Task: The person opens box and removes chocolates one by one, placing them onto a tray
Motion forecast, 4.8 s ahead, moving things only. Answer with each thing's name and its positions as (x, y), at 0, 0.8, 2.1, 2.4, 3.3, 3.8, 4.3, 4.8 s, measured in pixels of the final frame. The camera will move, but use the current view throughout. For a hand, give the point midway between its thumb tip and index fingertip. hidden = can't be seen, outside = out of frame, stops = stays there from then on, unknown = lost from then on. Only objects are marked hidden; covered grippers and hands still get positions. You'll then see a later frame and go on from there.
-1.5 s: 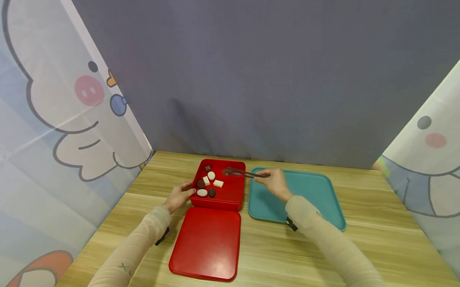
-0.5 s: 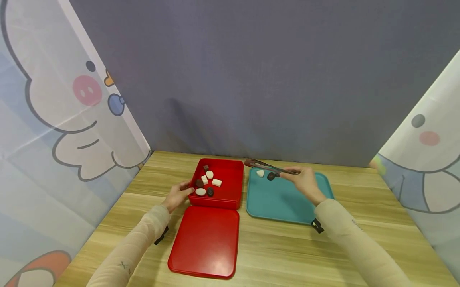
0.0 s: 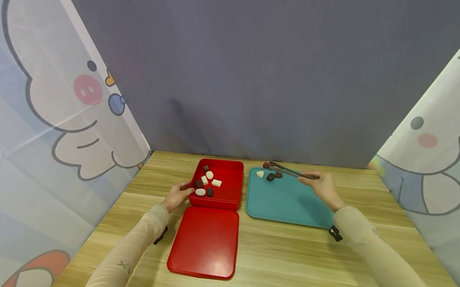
metal tongs: (293, 171) (310, 177) (311, 183) (312, 184) (309, 173) (295, 164) (272, 163) (253, 169)
brown rectangular chocolate: (268, 164) (288, 170) (289, 176) stops
right hand: (303, 177) (323, 183) (322, 189) (321, 189) (319, 179) (303, 170) (278, 167) (259, 174)

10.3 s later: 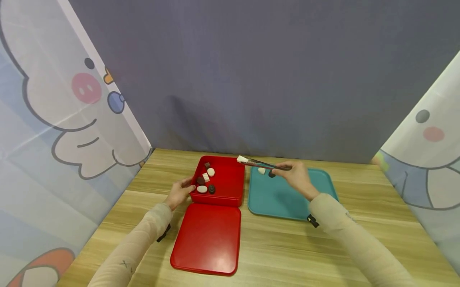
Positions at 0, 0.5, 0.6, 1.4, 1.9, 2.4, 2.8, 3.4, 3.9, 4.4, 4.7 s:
metal tongs: (265, 164) (275, 168) (278, 171) (281, 177) (282, 179) (285, 183) (284, 184) (284, 180) (274, 168) (253, 173) (244, 178)
white rectangular chocolate: (242, 159) (252, 165) (257, 168) (260, 176) (262, 177) (264, 181) stops
right hand: (275, 170) (285, 175) (287, 177) (289, 183) (291, 185) (295, 189) (293, 190) (293, 187) (282, 174) (259, 179) (252, 183)

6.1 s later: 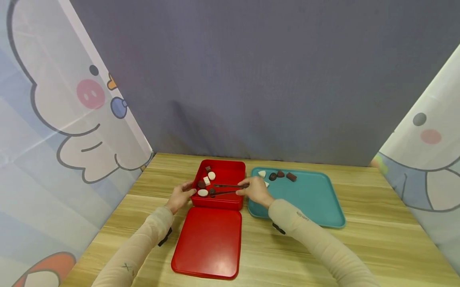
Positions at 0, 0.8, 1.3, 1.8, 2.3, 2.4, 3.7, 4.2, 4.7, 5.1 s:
metal tongs: (229, 189) (227, 189) (227, 189) (226, 189) (224, 187) (223, 187) (227, 185) (233, 184) (242, 180) (248, 177)
dark oval chocolate: (212, 193) (212, 193) (212, 191) (211, 190) (209, 189) (209, 189) (210, 186) (215, 184) (223, 179) (228, 175)
right hand: (236, 192) (233, 191) (234, 191) (234, 191) (231, 189) (231, 189) (234, 188) (241, 188) (250, 185) (256, 183)

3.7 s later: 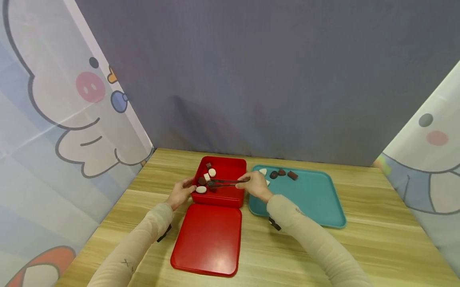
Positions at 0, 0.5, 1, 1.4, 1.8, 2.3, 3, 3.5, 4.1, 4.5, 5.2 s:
metal tongs: (228, 183) (234, 182) (243, 178) (249, 176) (258, 174) (267, 174) (281, 176) (290, 180) (297, 184) stops
dark oval chocolate: (211, 183) (216, 181) (224, 176) (229, 173) (237, 170) (246, 170) (259, 171) (267, 176) (274, 179) (276, 181) (275, 184)
right hand: (235, 186) (242, 186) (251, 183) (258, 181) (267, 181) (277, 182) (290, 182) (300, 186) (308, 190) stops

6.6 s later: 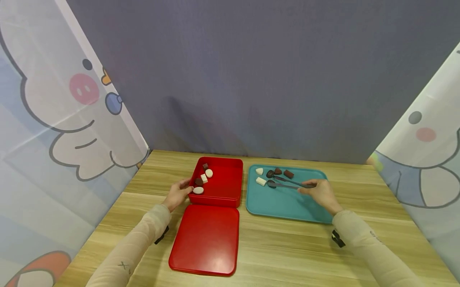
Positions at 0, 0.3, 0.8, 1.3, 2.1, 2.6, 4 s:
metal tongs: (292, 183) (292, 182) (286, 172) (269, 167) (241, 177) (229, 184) (215, 189)
right hand: (303, 189) (303, 187) (297, 179) (277, 174) (249, 182) (237, 187) (221, 192)

